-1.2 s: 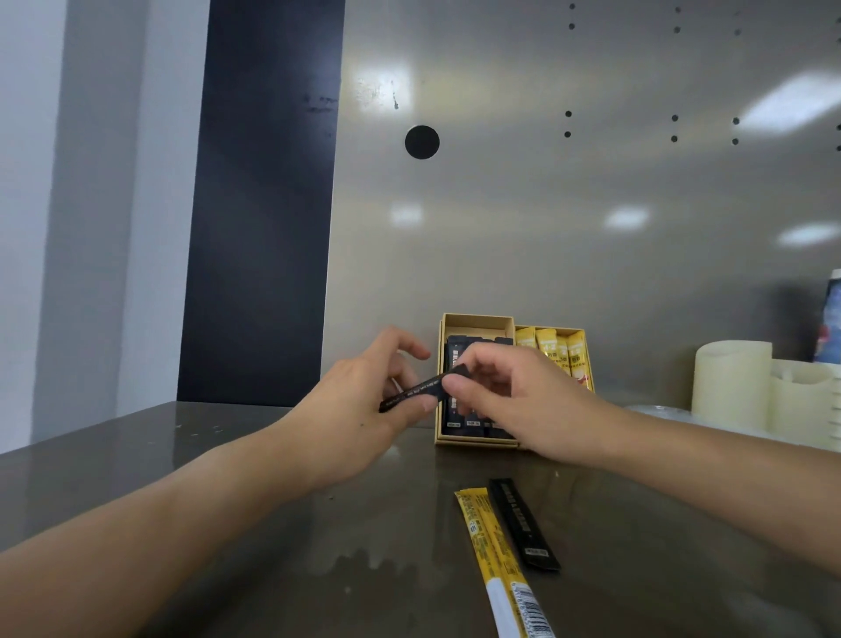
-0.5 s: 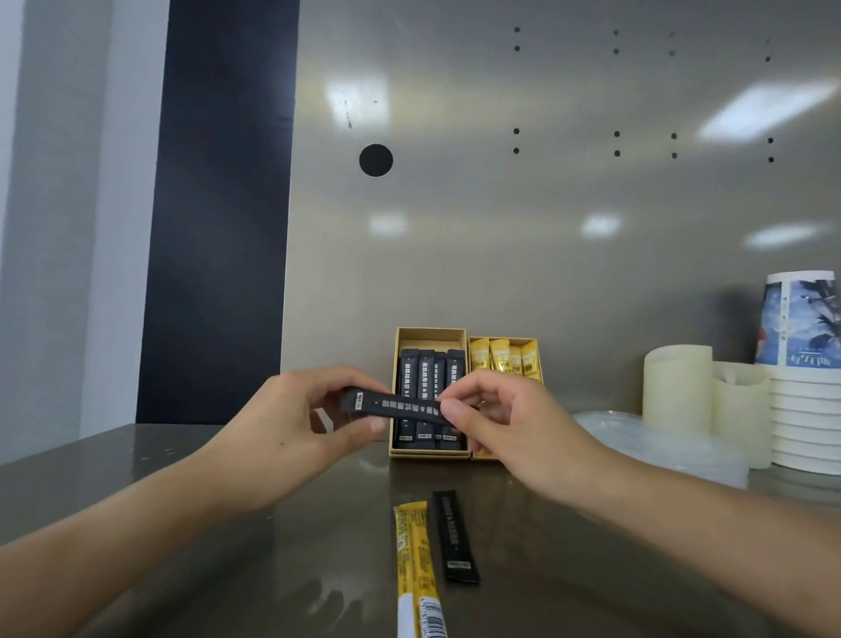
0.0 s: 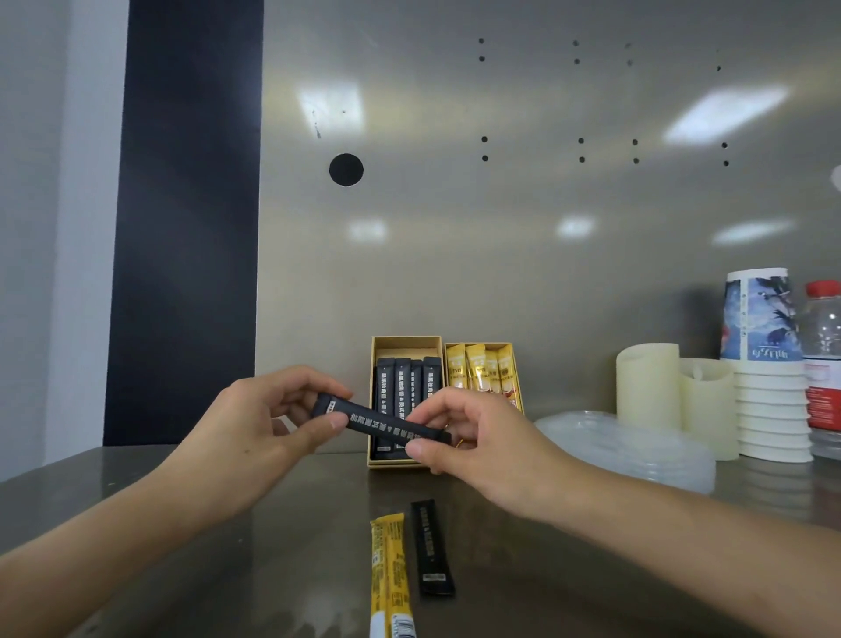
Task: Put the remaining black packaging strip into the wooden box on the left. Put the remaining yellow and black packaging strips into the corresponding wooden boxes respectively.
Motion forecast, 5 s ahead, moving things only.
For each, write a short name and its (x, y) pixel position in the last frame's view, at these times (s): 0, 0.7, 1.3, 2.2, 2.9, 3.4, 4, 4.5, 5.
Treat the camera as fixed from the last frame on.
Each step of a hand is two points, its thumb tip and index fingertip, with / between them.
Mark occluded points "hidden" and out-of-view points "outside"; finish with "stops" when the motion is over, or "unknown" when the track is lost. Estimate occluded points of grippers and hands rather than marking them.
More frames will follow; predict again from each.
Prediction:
black packaging strip: (382, 425) (411, 397) (426, 400) (419, 403) stops
yellow Nescafe packaging strip: (390, 583) (390, 583) (390, 583) (398, 615) (421, 520) (467, 406) (501, 399) (504, 414) (499, 411)
left hand: (341, 421)/(354, 402) (346, 419)/(354, 419) (356, 464)/(362, 462) (378, 546)/(421, 528) (356, 441)/(365, 456) (358, 432)/(370, 436) (362, 458)/(371, 471) (370, 471)/(379, 482) (372, 474)/(379, 488)
right hand: (408, 447)/(406, 426) (429, 399)/(421, 391) (422, 381)/(419, 343) (397, 450)/(403, 456) (393, 475)/(417, 518) (467, 389)/(471, 411) (499, 388)/(507, 390) (497, 391)/(514, 383) (500, 433)/(514, 412)

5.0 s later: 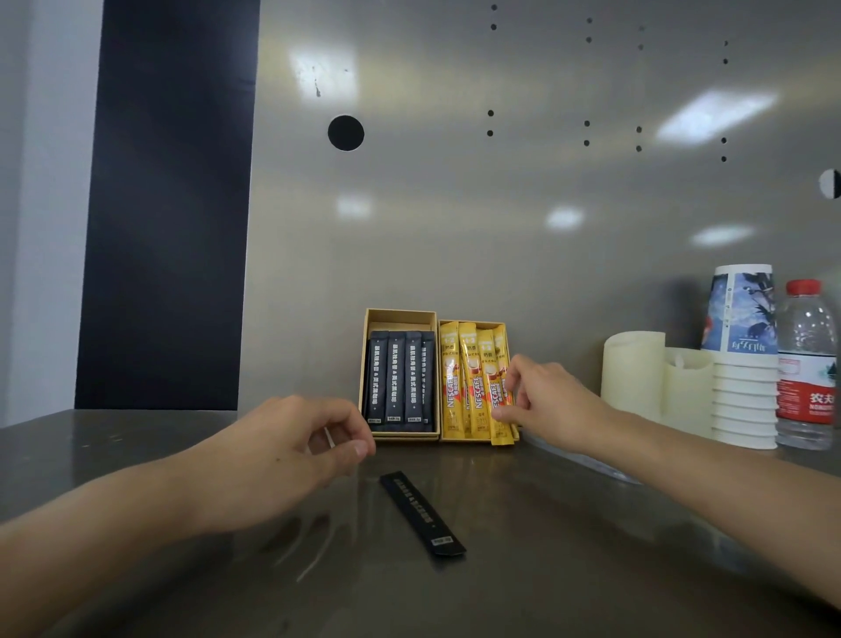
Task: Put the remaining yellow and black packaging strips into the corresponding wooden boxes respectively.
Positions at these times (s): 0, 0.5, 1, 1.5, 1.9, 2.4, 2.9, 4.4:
yellow Nescafe packaging strip: (495, 387) (489, 383) (463, 401) stops
black packaging strip: (422, 513) (422, 513) (426, 513) (433, 366) (425, 377) stops
left hand: (368, 443)/(374, 457) (368, 448)/(373, 464) (362, 446)/(367, 458) (358, 442)/(360, 456) (356, 447)/(359, 460) (356, 444)/(360, 459) (355, 430)/(354, 443) (402, 447)/(438, 395)
right hand: (490, 411)/(505, 391) (480, 386)/(497, 385) (385, 506)/(392, 481) (432, 360)/(440, 364) (422, 366)/(434, 371) (423, 368)/(440, 378) (443, 337)/(452, 362) (478, 435)/(452, 375)

